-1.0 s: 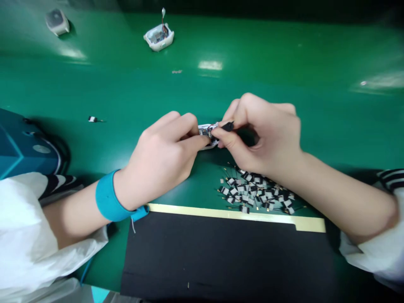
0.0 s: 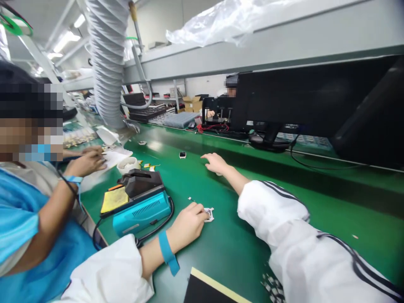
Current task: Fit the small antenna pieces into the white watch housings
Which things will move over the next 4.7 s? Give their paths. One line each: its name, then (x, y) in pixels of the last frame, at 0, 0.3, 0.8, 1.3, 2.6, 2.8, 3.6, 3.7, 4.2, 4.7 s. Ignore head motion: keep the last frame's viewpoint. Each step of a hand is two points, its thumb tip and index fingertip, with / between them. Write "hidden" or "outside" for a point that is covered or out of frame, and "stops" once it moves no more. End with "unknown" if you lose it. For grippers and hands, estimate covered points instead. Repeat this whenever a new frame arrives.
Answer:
white watch housing: (182, 155) (181, 158) (206, 166) (293, 200) (265, 222) (266, 223) (262, 224) (262, 224) (248, 240) (249, 246)
white watch housing: (219, 173) (219, 173) (254, 187) (309, 209) (325, 219) (314, 213) stops
small antenna piece with wire: hidden hidden hidden hidden hidden hidden hidden hidden (247, 224) (253, 230)
left hand: (204, 217)/(209, 220) (204, 223)/(204, 221) (202, 218)/(206, 220) (207, 217)/(212, 216) (274, 290)/(270, 289) (270, 288)/(264, 288) (266, 267)/(268, 268) (263, 260)/(267, 259) (246, 226)/(250, 226) (249, 232)/(254, 232)
right hand: (203, 164)/(203, 160) (179, 158)/(181, 155) (206, 170)/(207, 166) (301, 211)/(294, 203) (310, 223)/(300, 209) (279, 246)/(269, 217) (269, 238)/(264, 218) (270, 239)/(264, 218) (256, 249)/(259, 235) (254, 250)/(254, 233)

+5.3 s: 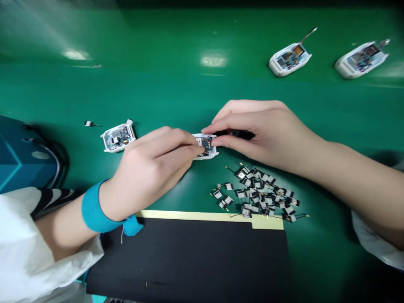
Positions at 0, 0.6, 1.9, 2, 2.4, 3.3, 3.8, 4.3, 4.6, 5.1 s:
small black pressing tool: (240, 133) hidden (228, 138) (227, 139) (224, 138) (227, 139) stops
left hand: (197, 158)/(206, 156) (201, 154)/(207, 155) (204, 153)/(212, 154) (203, 154)/(211, 153) (198, 156)/(206, 151) (198, 155)/(208, 148) (199, 156)/(207, 149) stops
right hand: (213, 143)/(202, 138) (213, 163)/(200, 135) (209, 160)/(200, 137) stops

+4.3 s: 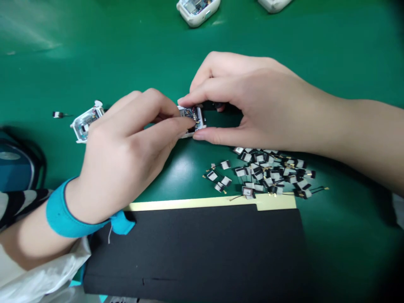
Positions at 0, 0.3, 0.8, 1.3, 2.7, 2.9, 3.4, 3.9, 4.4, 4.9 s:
small black pressing tool: (215, 106) (214, 106) (216, 106) (215, 106) (219, 84) (224, 81) (226, 81) (226, 81) (204, 110) (201, 123)
left hand: (182, 133)/(190, 124) (181, 132)/(190, 126) (181, 132)/(190, 126) (181, 131)/(189, 124) (180, 135)/(189, 127) (181, 134)/(187, 128) (182, 133)/(193, 128) (181, 132)/(190, 128) (184, 134)/(183, 133) (177, 134)/(178, 144)

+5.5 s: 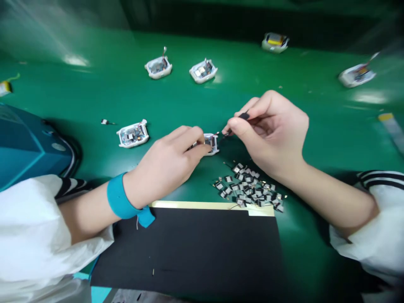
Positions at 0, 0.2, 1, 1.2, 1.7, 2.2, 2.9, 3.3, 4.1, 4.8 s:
white watch housing: (209, 144) (210, 145) (214, 150) (212, 151) (211, 150) (208, 146) (206, 147) (99, 2) (64, 52) (64, 52)
white watch housing: (158, 67) (158, 67) (158, 67) (158, 67) (158, 67) (158, 67) (158, 67) (145, 64) (118, 56) (229, 139)
white watch housing: (357, 76) (357, 76) (357, 76) (357, 76) (357, 76) (357, 76) (357, 76) (357, 76) (328, 53) (290, 75)
small black pressing tool: (237, 121) (261, 104) hidden hidden hidden hidden hidden hidden hidden hidden
left hand: (208, 154)/(209, 150) (203, 154)/(216, 129) (203, 163)/(219, 117) (204, 163)/(216, 114) (202, 161)/(212, 117) (201, 160)/(207, 121) (201, 160)/(206, 122) (110, 39)/outside (134, 47)/(128, 34) (227, 179)/(239, 170)
right hand: (234, 121)/(254, 123) (244, 116)/(250, 114) (222, 147)/(219, 148) (218, 144)/(220, 147) (216, 140)/(208, 143) (209, 140)/(211, 145) (203, 143)/(207, 142) (181, 73)/(172, 47) (296, 80)/(297, 50) (284, 90)/(289, 79)

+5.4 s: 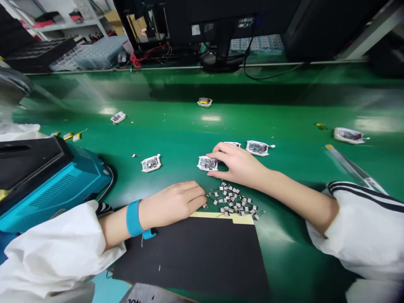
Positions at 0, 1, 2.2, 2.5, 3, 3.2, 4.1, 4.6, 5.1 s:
small black pressing tool: hidden hidden (220, 160) (219, 160) (220, 160) (219, 160) (218, 159) (218, 161) (234, 146)
small antenna piece with wire: (205, 205) (209, 164) (212, 165) (212, 166) (212, 166) (212, 166) hidden hidden hidden
left hand: (202, 205)/(204, 202) (205, 168)/(209, 165) (208, 168)/(208, 166) (207, 168)/(207, 166) (207, 167)/(206, 167) (209, 167)/(206, 167) (206, 167)/(206, 170) (207, 167)/(204, 171) (206, 169)/(207, 163)
right hand: (210, 174)/(207, 157) (209, 172)/(206, 159) (210, 173)/(209, 160) (210, 173)/(210, 161) (210, 174)/(209, 160) (210, 172)/(209, 160) (216, 161)/(215, 162) (216, 162)/(218, 167) (227, 150)/(228, 153)

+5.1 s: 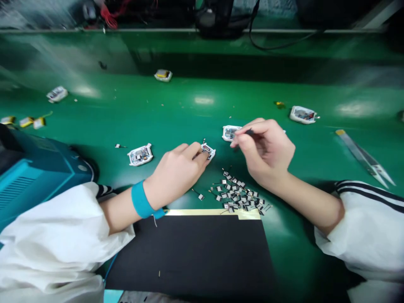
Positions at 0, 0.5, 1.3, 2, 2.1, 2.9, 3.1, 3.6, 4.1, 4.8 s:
white watch housing: (207, 152) (203, 163) (206, 164) (206, 159) (207, 159) (202, 156) (201, 156) (194, 144) (177, 103) (170, 104)
white watch housing: (231, 133) (231, 133) (231, 133) (231, 133) (231, 133) (231, 133) (230, 134) (228, 136) (223, 142) (211, 152)
small black pressing tool: (246, 133) (212, 161) hidden hidden hidden hidden hidden hidden hidden (223, 141)
left hand: (208, 161)/(208, 154) (202, 171)/(217, 137) (210, 174)/(212, 135) (212, 169)/(209, 136) (211, 170)/(208, 138) (210, 168)/(203, 139) (210, 167)/(203, 138) (202, 149)/(197, 122) (186, 116)/(185, 101) (193, 202)/(199, 198)
right hand: (237, 138)/(237, 141) (210, 165)/(210, 162) (206, 157)/(210, 157) (211, 149)/(209, 153) (208, 151)/(208, 154) (203, 151)/(207, 150) (201, 151)/(206, 148) (228, 143)/(221, 126) (227, 151)/(224, 135) (215, 142)/(216, 140)

